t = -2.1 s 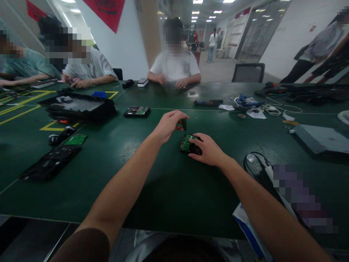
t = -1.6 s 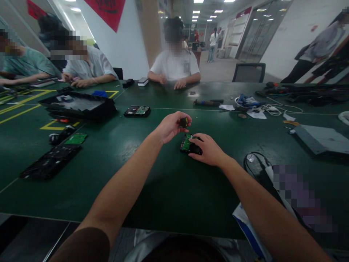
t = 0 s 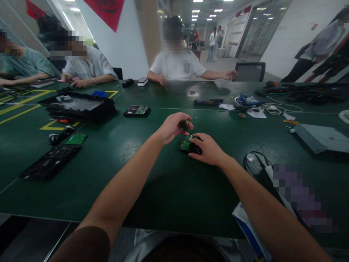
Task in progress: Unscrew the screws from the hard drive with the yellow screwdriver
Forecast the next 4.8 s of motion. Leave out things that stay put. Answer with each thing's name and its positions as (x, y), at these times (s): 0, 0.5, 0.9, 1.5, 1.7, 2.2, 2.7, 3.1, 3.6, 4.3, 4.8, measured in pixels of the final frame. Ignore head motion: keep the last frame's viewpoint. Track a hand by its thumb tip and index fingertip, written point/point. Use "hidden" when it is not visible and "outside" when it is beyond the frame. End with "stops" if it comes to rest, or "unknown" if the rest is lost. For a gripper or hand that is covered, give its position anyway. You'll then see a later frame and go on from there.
yellow and black screwdriver: (184, 126) (185, 125) (182, 124) (183, 124) (185, 124) (184, 125) (184, 124) (184, 125) (184, 123) (180, 119) (183, 120)
left hand: (188, 116)/(191, 119) (188, 114)/(191, 117) (184, 114)/(186, 118) (185, 113)/(188, 118) (188, 114)/(190, 118) (188, 115)/(192, 118) (187, 114)/(190, 119) (189, 113)/(189, 119) (185, 113)/(190, 116) (187, 113)/(184, 113) (189, 119)/(188, 111)

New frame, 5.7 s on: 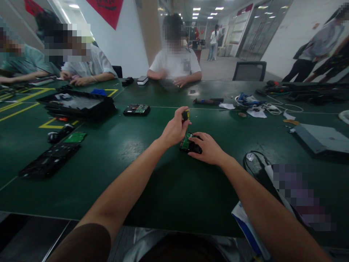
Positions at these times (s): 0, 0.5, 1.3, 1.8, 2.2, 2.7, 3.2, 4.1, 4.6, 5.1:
left hand: (189, 122)/(189, 108) (185, 117)/(189, 109) (187, 119)/(190, 109) (191, 121)/(190, 112) (190, 121)/(190, 108) (190, 122)/(191, 110) (185, 117)/(192, 108) (183, 117)/(189, 108) (189, 120)/(185, 110) (191, 121)/(191, 112)

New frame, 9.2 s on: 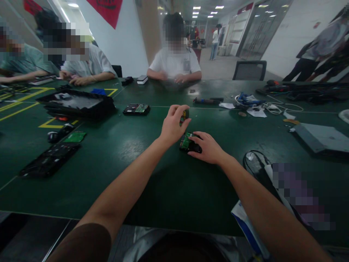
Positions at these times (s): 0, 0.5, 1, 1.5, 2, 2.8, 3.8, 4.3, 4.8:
left hand: (187, 119)/(189, 108) (188, 120)/(185, 108) (187, 119)/(187, 106) (188, 120)/(188, 110) (188, 119)/(185, 106) (183, 114)/(185, 107) (187, 117)/(188, 107) (184, 118)/(187, 107) (188, 119)/(180, 109)

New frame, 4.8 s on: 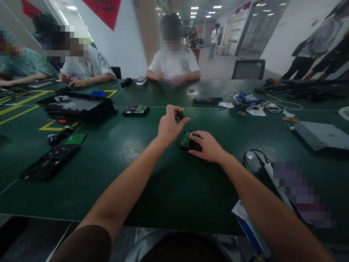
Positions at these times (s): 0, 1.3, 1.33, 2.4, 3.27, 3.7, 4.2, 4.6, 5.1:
left hand: (188, 119)/(179, 109) (185, 117)/(182, 108) (186, 118)/(183, 108) (188, 118)/(184, 109) (186, 118)/(184, 109) (186, 119)/(187, 106) (186, 119)/(185, 107) (182, 117)/(184, 107) (184, 117)/(181, 108)

